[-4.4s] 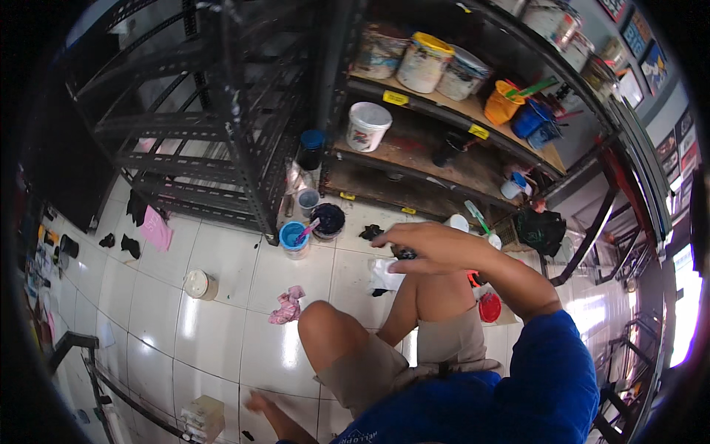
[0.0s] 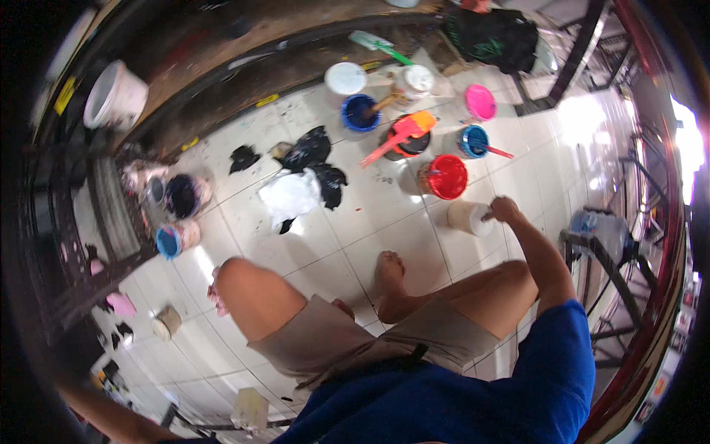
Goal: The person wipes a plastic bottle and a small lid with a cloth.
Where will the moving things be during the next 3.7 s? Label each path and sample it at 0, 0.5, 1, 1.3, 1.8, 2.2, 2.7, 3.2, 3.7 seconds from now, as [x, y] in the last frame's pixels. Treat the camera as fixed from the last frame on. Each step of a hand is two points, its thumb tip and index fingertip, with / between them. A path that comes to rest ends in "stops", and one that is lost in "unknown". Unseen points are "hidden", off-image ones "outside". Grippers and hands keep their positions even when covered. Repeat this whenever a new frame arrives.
cream plastic tub with white lid: [469, 218] [337, 236] [229, 263] [213, 279] [195, 295] [193, 303] stops
right hand: [479, 223]/[492, 215] [346, 240]/[374, 238] [227, 269]/[246, 249] [210, 281]/[228, 264] [194, 299]/[203, 279] [194, 310]/[188, 285] [149, 309]/[158, 306] [174, 194]/[178, 203] [249, 271]/[245, 259]

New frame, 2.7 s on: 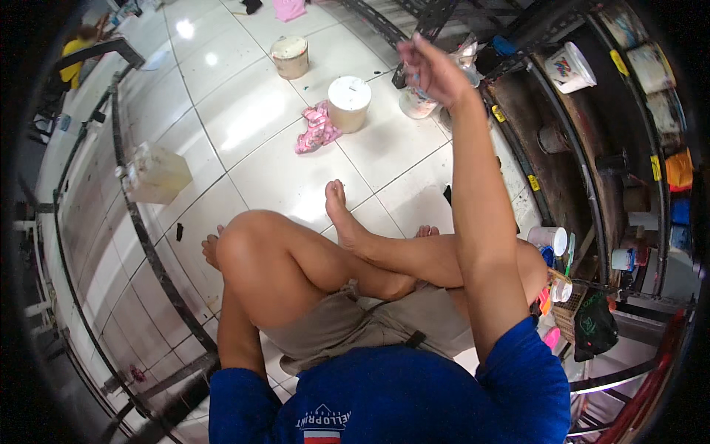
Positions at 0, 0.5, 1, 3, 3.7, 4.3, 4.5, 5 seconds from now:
cream plastic tub with white lid: [348, 103] [348, 103] [348, 103] [378, 142] [387, 143] [398, 157] [407, 158] [394, 156]
pink patterned rag: [317, 128] [317, 128] [318, 129] [380, 146] [376, 144] [391, 139] [419, 137] [423, 155]
left hand: [227, 227]/[222, 241] [263, 88]/[257, 95] [307, 135]/[305, 126] [380, 166]/[368, 139] [368, 164]/[364, 146] [405, 174]/[392, 152] [406, 178]/[394, 152] [390, 164]/[374, 141]
right hand: [403, 45]/[393, 57] [493, 106]/[482, 108] [387, 179]/[392, 172] [397, 165]/[389, 148] [377, 174]/[366, 150] [391, 132]/[397, 127] [420, 135]/[425, 142] [424, 152]/[434, 144]

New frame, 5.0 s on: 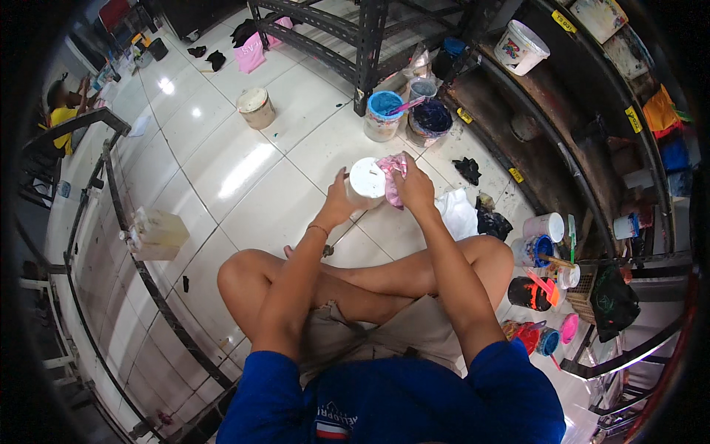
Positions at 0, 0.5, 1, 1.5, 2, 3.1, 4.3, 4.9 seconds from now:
cream plastic tub with white lid: [365, 183] [371, 178] [372, 182] [373, 185] [362, 186] [333, 185] [311, 189] [299, 194]
pink patterned rag: [393, 176] [389, 165] [388, 168] [389, 161] [374, 154] [353, 172] [342, 188] [338, 191]
left hand: [365, 191]/[347, 172] [361, 177]/[356, 168] [364, 176]/[357, 170] [363, 177]/[357, 171] [360, 167]/[356, 165] [340, 169]/[326, 171] [309, 155]/[303, 162] [279, 166]/[275, 176]
right hand: [393, 173]/[403, 163] [383, 182]/[384, 168] [385, 177]/[394, 164] [386, 170]/[395, 162] [373, 168]/[381, 160] [357, 182]/[355, 181] [346, 180]/[345, 180] [329, 183]/[326, 184]

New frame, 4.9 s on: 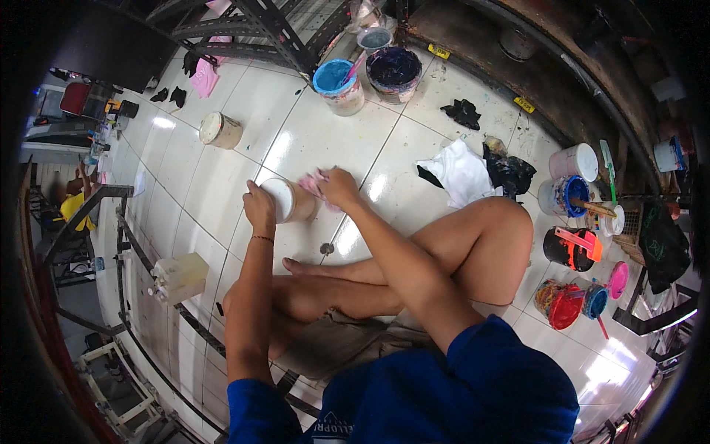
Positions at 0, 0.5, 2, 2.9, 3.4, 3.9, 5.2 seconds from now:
cream plastic tub with white lid: [285, 201] [268, 204] [280, 206] [270, 193] [259, 212] [294, 208] [279, 244]
pink patterned rag: [318, 186] [279, 185] [320, 199] [301, 182] [297, 185] [315, 184] [325, 203]
left hand: [249, 187]/[252, 196] [270, 183]/[268, 191] [261, 180]/[265, 194] [275, 171]/[275, 180] [275, 176]/[274, 186] [275, 178]/[275, 193] [304, 241]/[288, 191]
right hand: [305, 183]/[306, 183] [283, 194]/[282, 183] [317, 191]/[314, 188] [302, 196]/[294, 184] [295, 197]/[292, 185] [317, 187]/[317, 178] [318, 198]/[323, 202]

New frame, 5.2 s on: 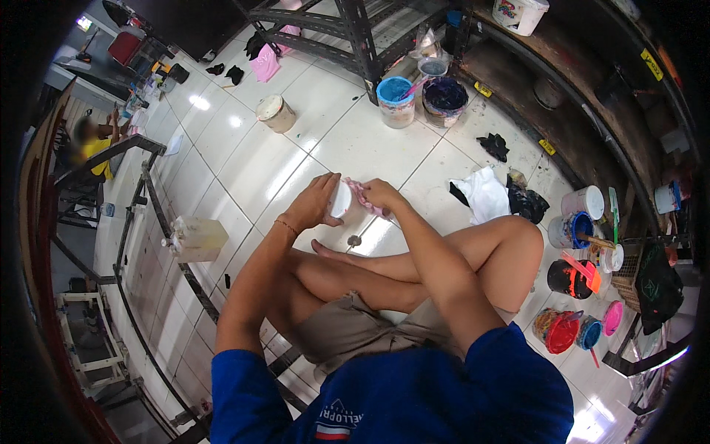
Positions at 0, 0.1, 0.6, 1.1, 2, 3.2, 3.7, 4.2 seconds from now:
cream plastic tub with white lid: [343, 201] [345, 201] [289, 185] [239, 221] [234, 291] stops
pink patterned rag: [364, 196] [351, 175] [366, 199] [380, 206] [398, 214] [395, 223] stops
pale pink tub with white lid: [582, 203] [582, 203] [582, 203] [582, 203] [582, 203] [570, 187] [442, 149] [385, 160]
white cloth: [484, 194] [484, 194] [484, 194] [484, 194] [484, 194] [484, 194] [484, 194] [462, 206]
left hand: [339, 224]/[336, 175] [338, 223]/[340, 174] [311, 183]/[279, 171] [257, 206]/[237, 198] [237, 253]/[219, 240] [429, 205]/[415, 201] [397, 202]/[384, 194] [384, 203]/[371, 190]
right hand: [357, 191]/[359, 197] [347, 170]/[338, 170] [367, 191]/[366, 188] [380, 195]/[382, 191] [393, 212]/[390, 209] [564, 185]/[582, 184] [430, 166]/[459, 134] [473, 203]/[477, 189]

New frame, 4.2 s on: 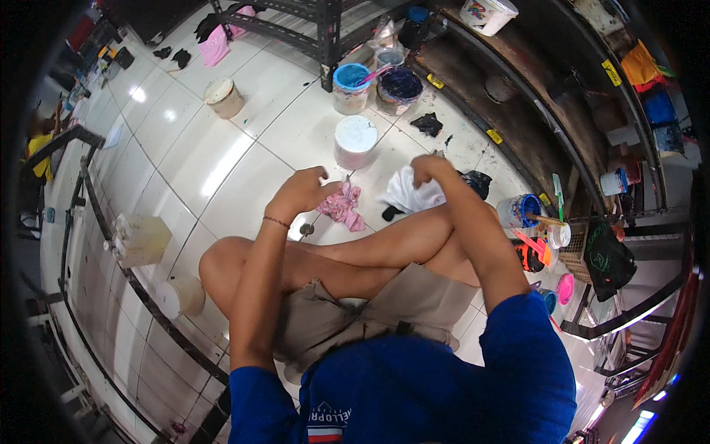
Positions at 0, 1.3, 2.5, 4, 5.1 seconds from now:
pink patterned rag: [343, 205] [376, 144] [346, 121] [303, 165] [307, 145]
white cloth: [410, 191] [227, 354] stops
left hand: [338, 188]/[322, 177] [197, 278]/[192, 272] [297, 170]/[284, 155] [297, 176]/[284, 166] [302, 184]/[289, 184]
right hand: [419, 188]/[423, 176] [371, 146]/[373, 130] [345, 138]/[341, 126] [319, 182]/[309, 175] [314, 153]/[305, 132]

